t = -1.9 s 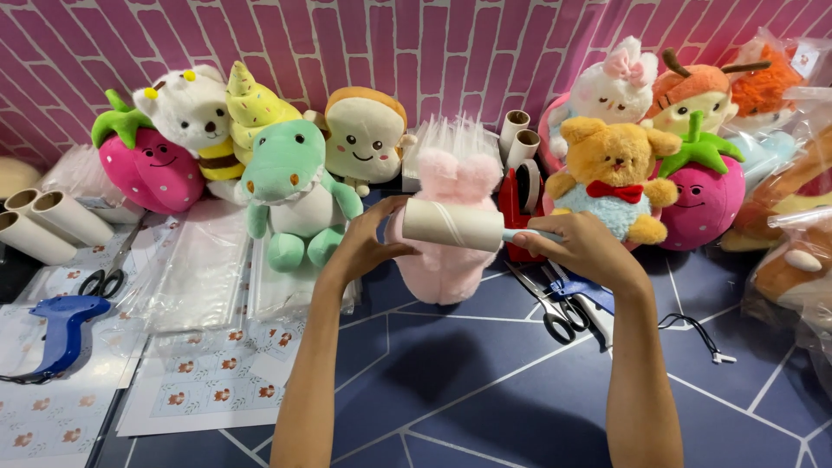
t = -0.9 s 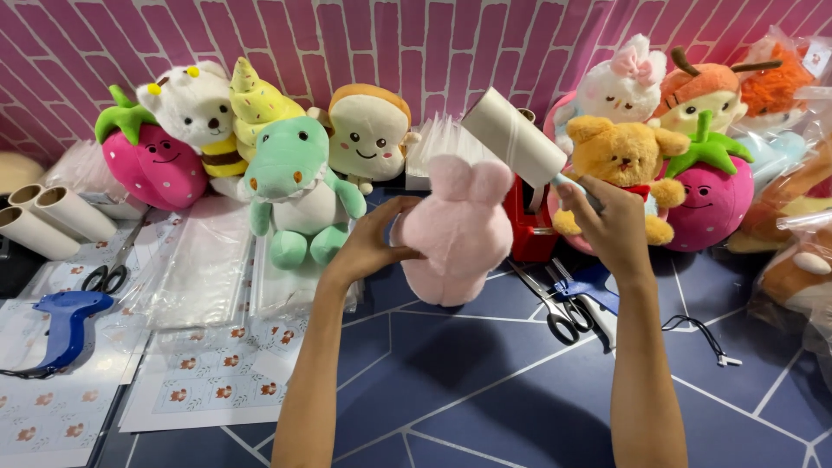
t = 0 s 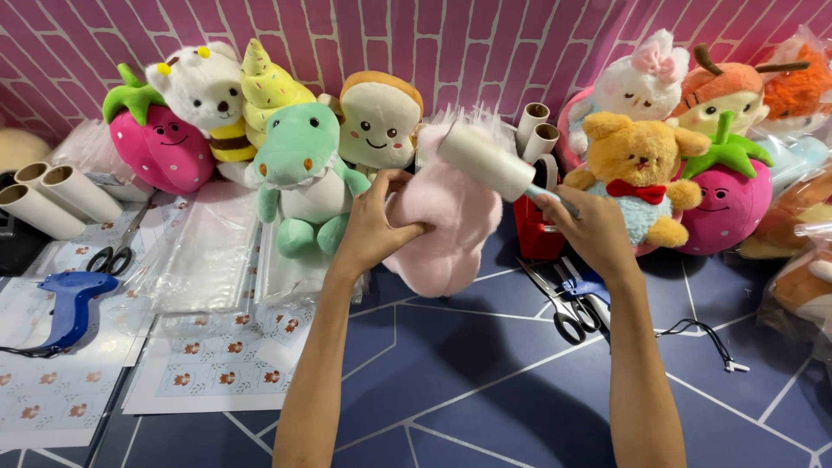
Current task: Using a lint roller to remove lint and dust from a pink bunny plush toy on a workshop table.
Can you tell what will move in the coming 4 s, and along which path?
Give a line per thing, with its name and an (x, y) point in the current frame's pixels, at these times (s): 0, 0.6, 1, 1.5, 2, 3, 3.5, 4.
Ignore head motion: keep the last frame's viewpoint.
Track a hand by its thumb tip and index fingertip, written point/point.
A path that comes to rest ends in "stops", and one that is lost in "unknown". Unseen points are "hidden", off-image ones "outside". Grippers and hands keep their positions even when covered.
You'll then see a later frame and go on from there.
lint roller with light blue handle: (487, 162) (517, 144) (480, 176) (458, 195) (477, 222) (484, 234) (483, 233) (477, 233)
left hand: (427, 233)/(412, 180) (449, 234)/(422, 187) (447, 227)/(418, 186) (440, 219)/(411, 184) (442, 222)/(415, 187) (428, 238)/(414, 191) (431, 236)/(417, 190) (424, 227)/(409, 186)
right hand: (534, 198)/(550, 219) (555, 193)/(578, 214) (530, 205)/(545, 227) (506, 231)/(517, 254) (508, 261)/(512, 278) (504, 278)/(503, 290) (499, 279)/(498, 288) (496, 285)/(499, 291)

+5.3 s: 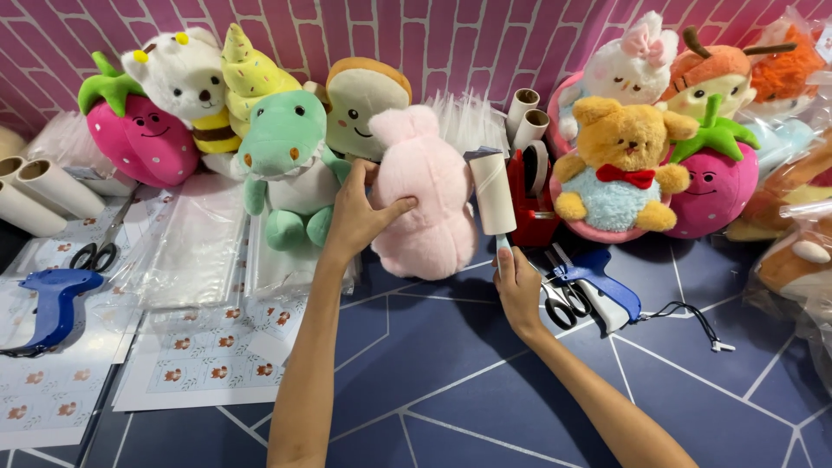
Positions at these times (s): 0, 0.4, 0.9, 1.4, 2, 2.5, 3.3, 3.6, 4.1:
lint roller with light blue handle: (493, 194) (491, 195) (461, 220) (446, 224) (495, 195) (503, 195) (509, 192) (489, 196) (499, 190)
left hand: (415, 203)/(379, 174) (413, 200)/(376, 175) (415, 198)/(377, 174) (411, 196)/(380, 173) (416, 205)/(383, 175) (416, 210)/(397, 173) (406, 204)/(390, 164) (411, 202)/(393, 162) (438, 201)/(409, 157)
right hand: (503, 250)/(495, 270) (504, 251)/(494, 272) (482, 269)/(484, 279) (476, 268)/(481, 282) (507, 248)/(497, 269) (510, 252)/(498, 268) (514, 248)/(502, 265) (502, 249)/(494, 268) (508, 242)/(498, 265)

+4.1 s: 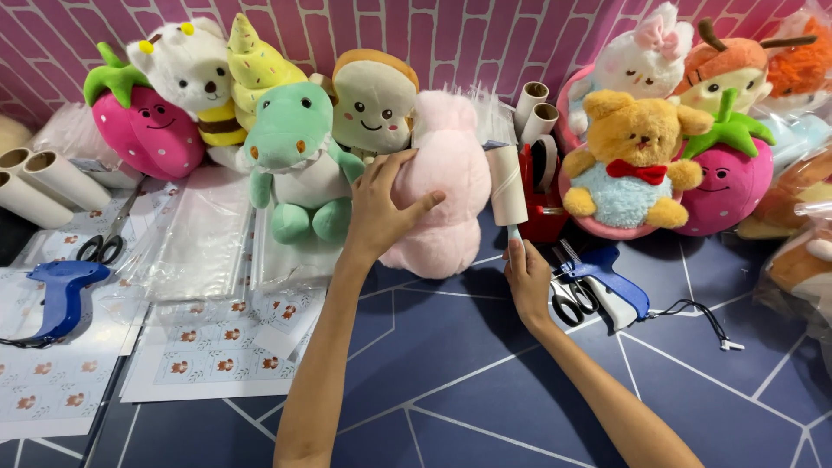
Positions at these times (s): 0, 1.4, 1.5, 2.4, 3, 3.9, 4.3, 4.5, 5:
pink bunny plush toy: (441, 189) (449, 185) (446, 187) (445, 189) (423, 203) (464, 241) (457, 221) (438, 191) (449, 204)
lint roller with light blue handle: (507, 186) (462, 224) (468, 210) (482, 199) (480, 193) (483, 196) (506, 172) (490, 206) (524, 161)
left hand: (447, 196)/(417, 152) (422, 210)/(414, 174) (423, 206)/(413, 176) (418, 201)/(414, 177) (420, 194)/(408, 179) (416, 199)/(405, 232) (437, 214)/(406, 195) (423, 212)/(393, 167) (424, 229)/(408, 171)
right hand: (516, 239)/(505, 261) (490, 267)/(494, 273) (500, 251)/(504, 266) (509, 242)/(508, 263) (507, 240)/(501, 265) (526, 229)/(533, 244) (537, 215)/(545, 231) (534, 233)/(541, 251) (555, 209)/(559, 232)

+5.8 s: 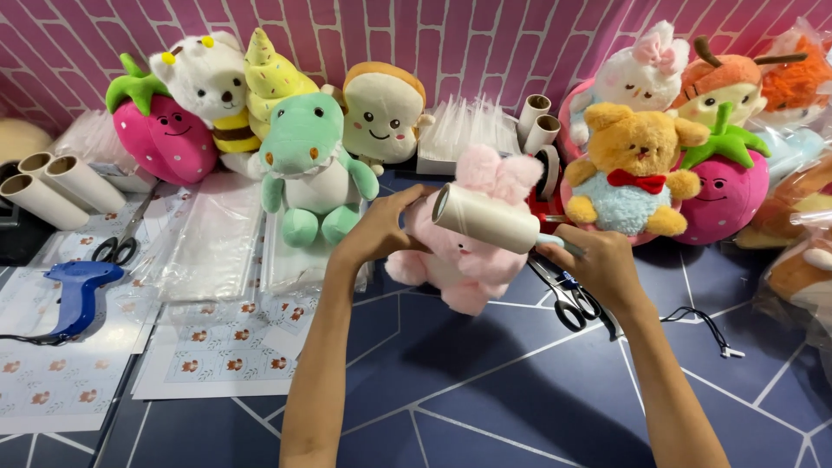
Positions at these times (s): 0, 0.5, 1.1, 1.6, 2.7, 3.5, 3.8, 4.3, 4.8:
pink bunny plush toy: (465, 238) (467, 237) (457, 222) (459, 219) (452, 208) (447, 203) (450, 202) (448, 202) (440, 194)
lint roller with light blue handle: (487, 218) (506, 160) (476, 199) (466, 209) (500, 170) (462, 265) (472, 240) (458, 285) (460, 284)
left hand: (440, 255)/(443, 196) (437, 249)/(438, 196) (436, 238)/(427, 183) (436, 236)/(427, 182) (426, 222)/(408, 179) (428, 217)/(406, 181) (430, 216)/(406, 183) (425, 218)/(403, 183) (421, 214)/(395, 178)
right hand: (544, 242)/(560, 249) (565, 198)/(591, 209) (528, 229)/(541, 238) (513, 231)/(532, 242) (531, 216)/(537, 240) (509, 273)/(537, 277) (519, 259)/(543, 261) (507, 289)/(528, 288) (508, 292)/(528, 301)

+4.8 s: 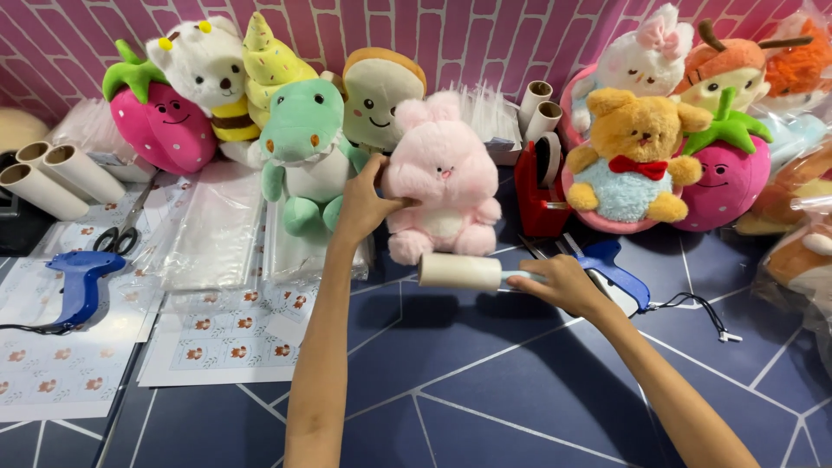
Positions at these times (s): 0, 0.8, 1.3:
lint roller with light blue handle: (462, 272) (508, 191) (506, 191)
right hand: (509, 280)/(529, 288) (503, 236)/(519, 240) (521, 239)/(544, 244)

